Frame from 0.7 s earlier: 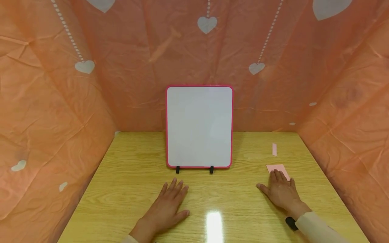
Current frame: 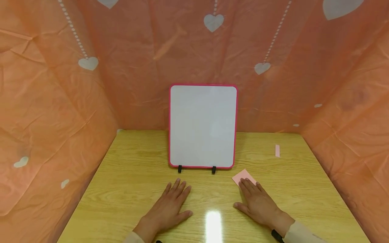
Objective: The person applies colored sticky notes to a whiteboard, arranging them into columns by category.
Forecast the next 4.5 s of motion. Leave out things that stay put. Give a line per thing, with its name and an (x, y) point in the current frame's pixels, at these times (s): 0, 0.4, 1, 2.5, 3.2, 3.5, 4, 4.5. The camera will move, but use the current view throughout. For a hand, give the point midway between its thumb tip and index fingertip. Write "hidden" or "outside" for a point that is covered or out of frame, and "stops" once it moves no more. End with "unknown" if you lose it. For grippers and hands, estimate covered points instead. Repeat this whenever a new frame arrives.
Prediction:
pink sticky note pad: (244, 178) (226, 183) (206, 188) (202, 189) (200, 188) (199, 190) stops
left hand: (189, 200) (196, 200) (200, 202) (197, 202) (195, 203) (193, 199) stops
right hand: (235, 193) (221, 201) (204, 208) (202, 197) (203, 197) (203, 203) (201, 202) (201, 200)

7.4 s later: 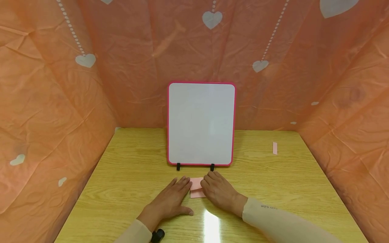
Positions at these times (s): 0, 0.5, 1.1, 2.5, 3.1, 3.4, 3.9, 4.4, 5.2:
single pink sticky note: (197, 184) (197, 183) (197, 182) (199, 172) (200, 170) (199, 170) (199, 156) (191, 126) (186, 112)
left hand: (190, 198) (187, 207) (193, 207) (193, 208) (192, 209) stops
right hand: (202, 188) (202, 186) (201, 184) (205, 170) (206, 167) (203, 166) (202, 153) (195, 129) (192, 115)

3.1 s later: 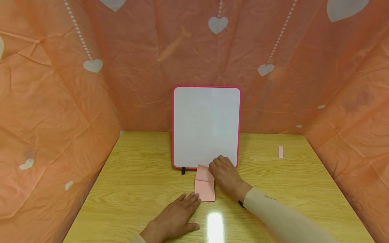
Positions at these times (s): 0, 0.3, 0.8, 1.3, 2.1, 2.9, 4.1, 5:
single pink sticky note: (205, 173) (204, 174) (204, 159) (196, 129) (191, 116) (191, 117) (191, 121) (191, 121)
right hand: (211, 170) (208, 170) (207, 156) (200, 132) (197, 119) (196, 121) (193, 126) (193, 121)

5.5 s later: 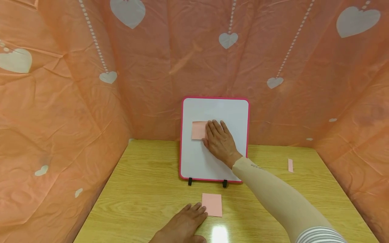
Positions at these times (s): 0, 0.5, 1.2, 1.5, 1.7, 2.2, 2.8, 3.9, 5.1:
left hand: (205, 228) (204, 213) (197, 146) (201, 138) (202, 136) unknown

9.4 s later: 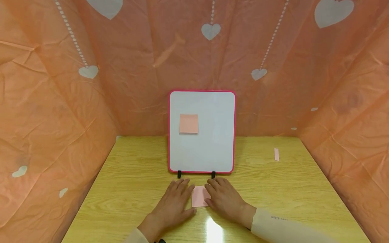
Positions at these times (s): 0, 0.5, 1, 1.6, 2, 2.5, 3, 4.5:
left hand: (192, 197) (194, 205) (195, 207) (195, 207) (195, 207) (195, 207) (195, 207) (190, 208)
right hand: (204, 194) (203, 203) (203, 207) (203, 207) (203, 203) (202, 202) (202, 197) (204, 197)

